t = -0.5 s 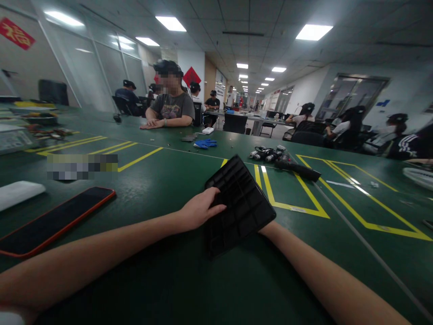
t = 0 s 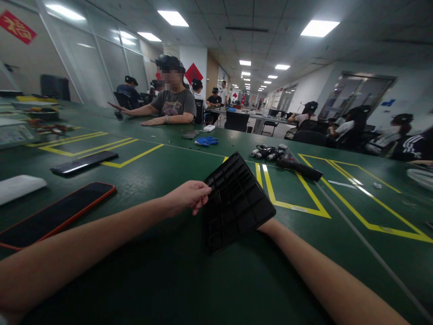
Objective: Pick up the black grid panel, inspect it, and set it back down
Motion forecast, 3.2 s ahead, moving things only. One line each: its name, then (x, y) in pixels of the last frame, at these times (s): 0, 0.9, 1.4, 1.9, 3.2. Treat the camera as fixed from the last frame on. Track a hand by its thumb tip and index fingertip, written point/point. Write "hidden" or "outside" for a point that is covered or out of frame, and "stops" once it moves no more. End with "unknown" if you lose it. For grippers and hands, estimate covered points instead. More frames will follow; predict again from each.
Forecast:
black grid panel: (237, 202) (237, 203) (237, 203) (234, 196) (160, 166)
left hand: (212, 191)/(209, 195) (217, 197)/(215, 199) (215, 193)/(214, 190) (218, 198)/(213, 188) (214, 204)/(222, 196)
right hand: (229, 206)/(223, 192) (233, 208)/(225, 193) (230, 209)/(223, 194) (234, 203)/(230, 184) (247, 191)/(246, 181)

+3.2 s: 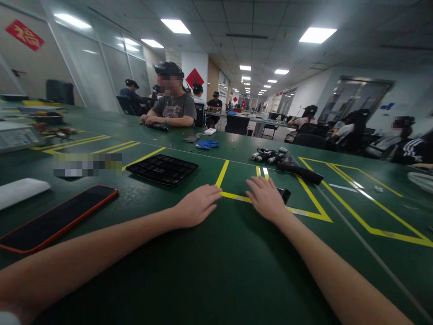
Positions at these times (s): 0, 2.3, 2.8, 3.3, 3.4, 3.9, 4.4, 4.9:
black grid panel: (163, 169) (232, 205) (234, 206) stops
left hand: (216, 207)/(224, 199) (222, 204)/(220, 196) (203, 188)/(204, 183) (214, 194)/(216, 194) (214, 197)/(214, 196) (220, 201)/(216, 201) (219, 199)/(213, 204) (214, 195)/(212, 193)
right hand: (248, 194)/(247, 184) (230, 210)/(227, 200) (231, 214)/(226, 194) unknown

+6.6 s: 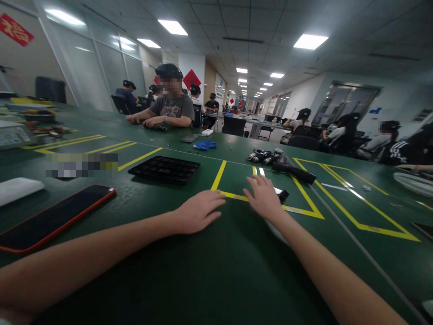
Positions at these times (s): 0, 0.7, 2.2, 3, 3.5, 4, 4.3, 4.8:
black grid panel: (165, 169) (165, 169) (231, 196) (235, 199) stops
left hand: (220, 215)/(227, 203) (201, 192)/(199, 194) (220, 198)/(217, 193) (216, 189)/(211, 193) (220, 192)/(213, 196) (221, 196)/(215, 198) (221, 196)/(214, 202) (212, 190)/(214, 190)
right hand: (245, 191)/(246, 180) (266, 191)/(266, 184) (229, 203)/(225, 192) unknown

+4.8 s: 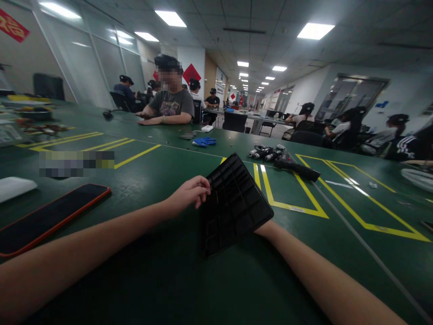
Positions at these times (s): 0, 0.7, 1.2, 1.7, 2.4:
black grid panel: (235, 204) (233, 201) (187, 156) (157, 159) (158, 159)
small black handle-shaped part: hidden hidden (255, 181) (269, 185) (268, 185)
left hand: (208, 191)/(210, 190) (217, 209)/(216, 191) (188, 165)/(176, 164) (173, 158)/(175, 158) (221, 235)/(236, 228)
right hand: (229, 209)/(223, 194) (231, 204)/(224, 192) (252, 186)/(255, 165) (262, 181)/(267, 166) (263, 185)/(265, 174)

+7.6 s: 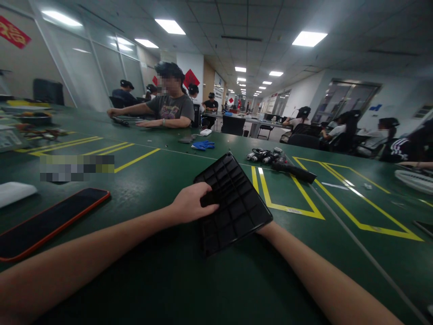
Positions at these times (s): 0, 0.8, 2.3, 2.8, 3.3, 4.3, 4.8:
black grid panel: (232, 204) hidden (155, 170) (160, 169) (171, 171) (235, 205) (235, 205)

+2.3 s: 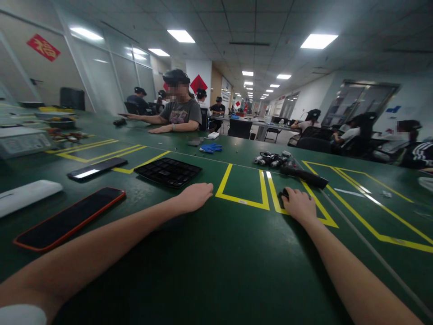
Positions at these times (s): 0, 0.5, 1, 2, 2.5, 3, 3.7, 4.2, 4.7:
black grid panel: (168, 172) (172, 170) (182, 173) (245, 209) (245, 208) (245, 208) (245, 209) (244, 208) (244, 205)
left hand: (211, 192)/(210, 194) (174, 171)/(160, 171) (183, 176)/(174, 177) (215, 195)/(215, 190) (225, 197)/(222, 200) (228, 198)/(223, 203) (229, 201)/(221, 207) (219, 194)/(218, 194) (226, 204)/(222, 196)
right hand: (284, 195)/(286, 190) (285, 194)/(290, 188) (276, 196)/(279, 191) (239, 216)/(231, 200) unknown

